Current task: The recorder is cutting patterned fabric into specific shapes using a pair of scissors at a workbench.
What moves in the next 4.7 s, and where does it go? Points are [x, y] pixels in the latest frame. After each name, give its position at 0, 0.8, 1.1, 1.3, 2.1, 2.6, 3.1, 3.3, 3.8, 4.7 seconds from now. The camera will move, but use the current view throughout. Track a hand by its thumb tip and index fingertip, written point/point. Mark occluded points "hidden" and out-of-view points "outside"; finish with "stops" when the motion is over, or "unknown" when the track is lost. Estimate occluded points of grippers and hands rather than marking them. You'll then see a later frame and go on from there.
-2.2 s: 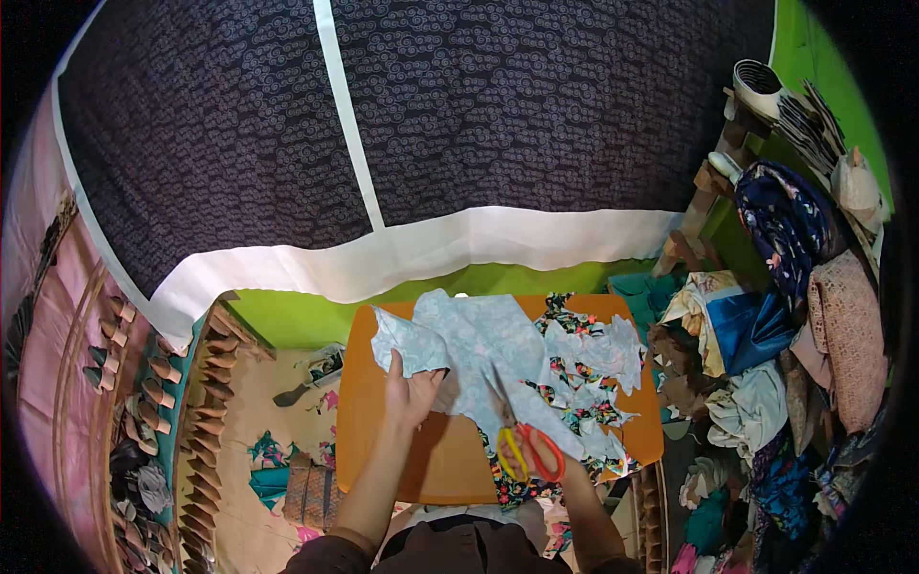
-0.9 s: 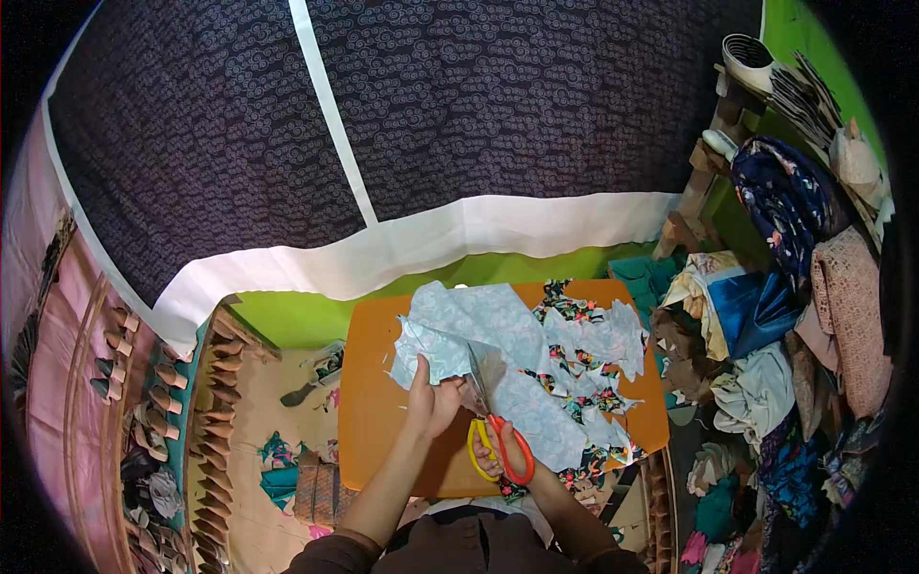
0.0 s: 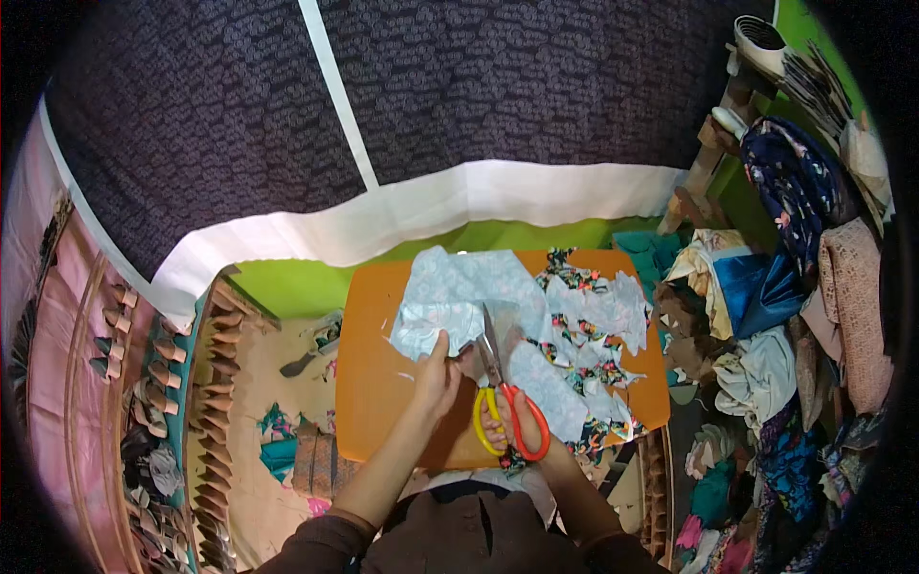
scissors with red and yellow handles: [497, 377] [493, 397] [492, 397] [486, 403] [497, 409] [510, 418] [511, 422] [511, 423] [502, 421] [500, 418]
left hand: [439, 332]/[461, 328] [467, 346]/[461, 347] [470, 360]/[454, 362] [454, 343]/[438, 333] [470, 374]/[459, 360] [474, 388]/[469, 371] [470, 391]/[470, 372] [464, 386]/[467, 376] [460, 386]/[467, 378] [454, 353]/[464, 374]
right hand: [524, 383]/[483, 411] [511, 410]/[480, 421] [519, 405]/[478, 424] [517, 413]/[477, 435] [531, 419]/[485, 446] [523, 429]/[493, 449] [541, 435]/[505, 457] [534, 436]/[508, 459] [516, 436]/[491, 447] [518, 427]/[495, 447]

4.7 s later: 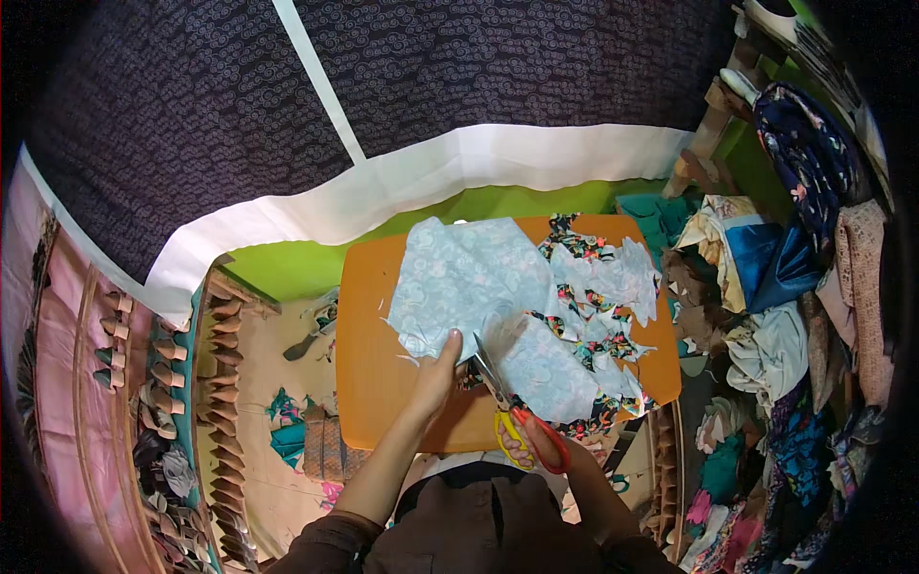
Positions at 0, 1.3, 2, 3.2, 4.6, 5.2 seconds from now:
scissors with red and yellow handles: [505, 402] [497, 391] [513, 394] hidden [561, 316] [561, 302]
left hand: [453, 336]/[465, 358] [444, 341]/[468, 367] [472, 349]/[486, 369] [495, 367]/[499, 378] [454, 310]/[493, 306] [459, 353]/[482, 363]
right hand: [525, 412]/[502, 432] [525, 406]/[485, 426] [540, 415]/[495, 419] unknown

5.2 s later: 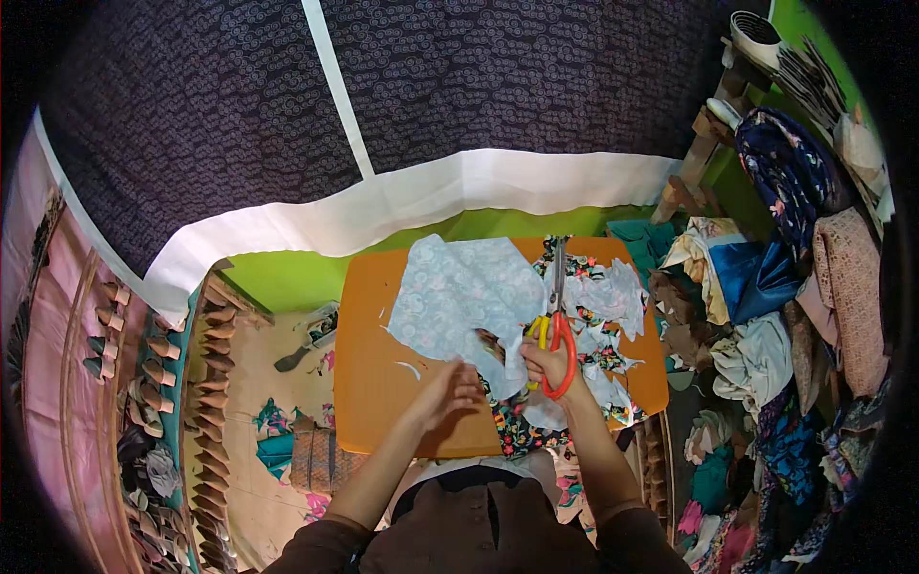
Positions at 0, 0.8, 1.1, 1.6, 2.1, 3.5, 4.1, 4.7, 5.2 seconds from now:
scissors with red and yellow handles: [554, 310] [557, 320] [555, 323] [521, 380] [499, 423] [487, 417] [485, 423] [484, 415] [486, 405]
large floral fabric sheet with pale blue back: [471, 298] [473, 302] [472, 299] [491, 311] [482, 325] stops
left hand: [458, 358]/[478, 370] [466, 356]/[481, 352] [477, 346]/[492, 347] [463, 320]/[465, 321] [457, 387]/[449, 388] [455, 393]/[447, 384] [455, 401]/[446, 390] [458, 405]/[449, 396] [457, 408]/[450, 397]
right hand: [523, 349]/[535, 337] [520, 343]/[536, 335] [521, 345]/[533, 344] [520, 393]/[509, 405] [514, 426]/[496, 447] [503, 413]/[492, 444] [503, 417]/[485, 450] [492, 413]/[487, 442] [496, 405]/[491, 433]

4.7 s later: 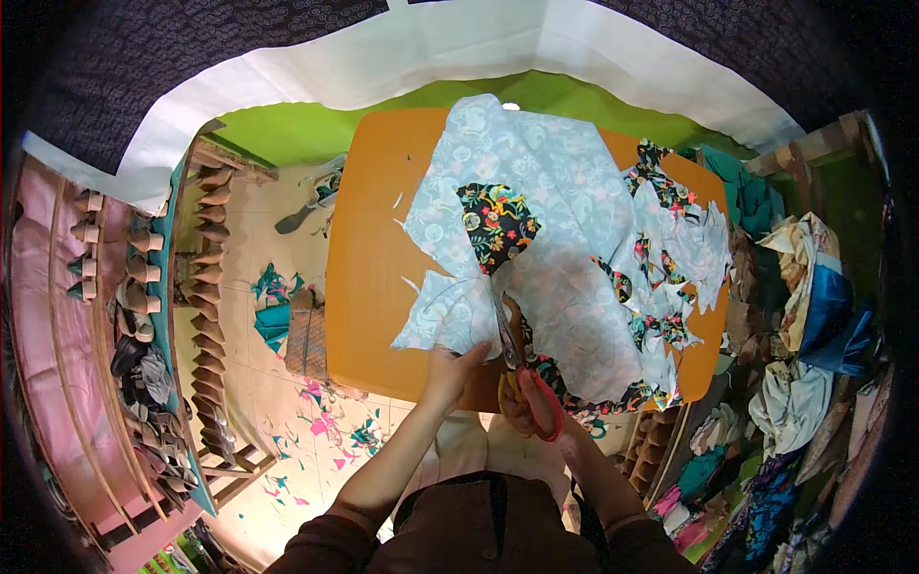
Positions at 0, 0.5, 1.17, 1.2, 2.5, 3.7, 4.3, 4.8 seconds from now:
scissors with red and yellow handles: [515, 364] [521, 357] [520, 357] [520, 358] [621, 312] [740, 310] [745, 338] [731, 331]
large floral fabric sheet with pale blue back: [531, 241] [528, 237] [532, 237] [532, 237] [524, 217] stops
small pale blue fabric piece: [449, 313] [448, 314] [451, 325] [456, 330] [540, 351] [748, 204] [795, 268] [773, 291]
left hand: [485, 346]/[475, 325] [483, 352]/[476, 329] [477, 373]/[463, 334] [478, 376]/[465, 333] [544, 370]/[539, 342] [763, 235]/[745, 202] [803, 296]/[788, 269] [784, 325]/[769, 310]
right hand: [526, 368]/[511, 398] [535, 364]/[519, 392] [534, 364]/[527, 390] [536, 367]/[526, 392] [569, 354]/[588, 334] [738, 344]/[723, 311] [736, 375]/[726, 337] [717, 370]/[710, 335]

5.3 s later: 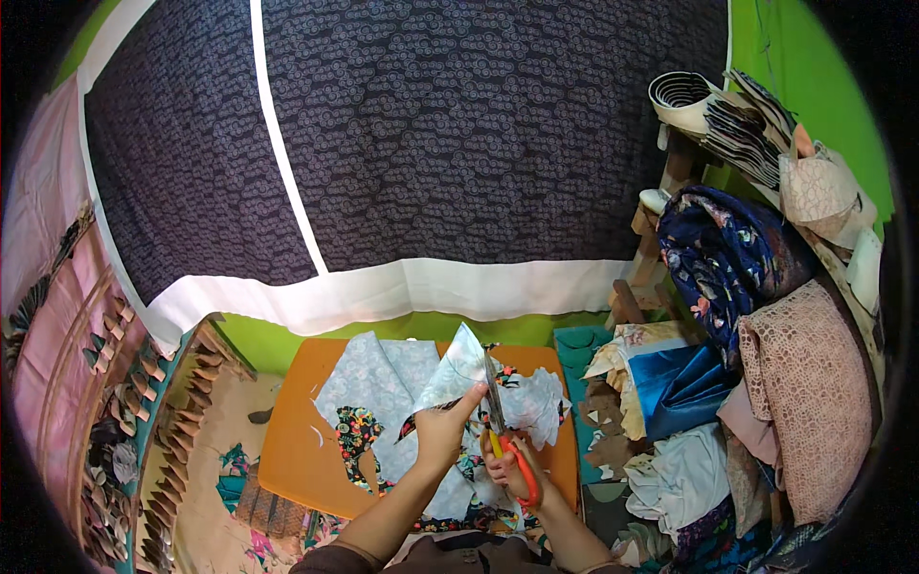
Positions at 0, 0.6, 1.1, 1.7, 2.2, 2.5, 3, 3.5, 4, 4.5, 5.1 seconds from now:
scissors with red and yellow handles: [500, 430] [508, 429] [511, 427] [508, 429] [513, 429] [507, 433] [510, 444] [513, 444] [519, 445] [513, 446] [509, 443]
small pale blue fabric piece: [455, 372] [463, 362] [466, 361] [467, 368] [473, 372] [466, 365] [478, 371] [479, 376] [482, 382] [466, 389] [463, 382]
left hand: [478, 388]/[473, 379] [486, 387]/[477, 365] [485, 393]/[476, 370] [484, 405]/[475, 374] [486, 414]/[476, 377] [482, 388]/[475, 370] [496, 391]/[487, 381] [498, 399]/[485, 383] [502, 407]/[492, 391] [495, 419]/[484, 400] [484, 413]/[474, 395]
right hand: [502, 443]/[484, 452] [514, 448]/[497, 452] [523, 445]/[499, 453] [525, 444]/[501, 456] [528, 442]/[505, 456] [513, 448]/[499, 456] [507, 462]/[489, 449] [512, 462]/[494, 455] [524, 459]/[504, 462] [523, 461]/[499, 467] [518, 459]/[496, 464]

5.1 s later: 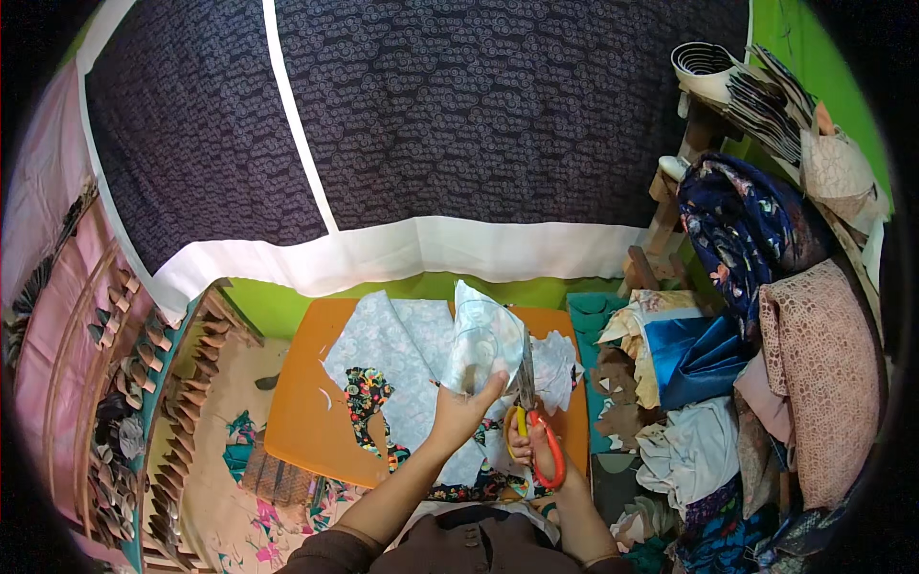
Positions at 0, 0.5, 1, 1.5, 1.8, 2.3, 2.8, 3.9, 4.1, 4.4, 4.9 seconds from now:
left hand: [503, 373]/[493, 354] [495, 370]/[483, 349] [500, 373]/[487, 347] [495, 380]/[488, 353] [495, 384]/[487, 355] [501, 361]/[485, 343] [506, 359]/[483, 337] [507, 360]/[487, 331] [500, 353]/[475, 324] [511, 366]/[487, 332] [516, 376]/[494, 339]
right hand: [536, 423]/[513, 429] [538, 419]/[517, 431] [546, 417]/[523, 433] [548, 420]/[527, 432] [552, 415]/[530, 430] [526, 423]/[521, 428] [525, 418]/[510, 432] [522, 428]/[520, 425] [517, 437]/[517, 432] [518, 429]/[514, 429] [543, 426]/[516, 435]

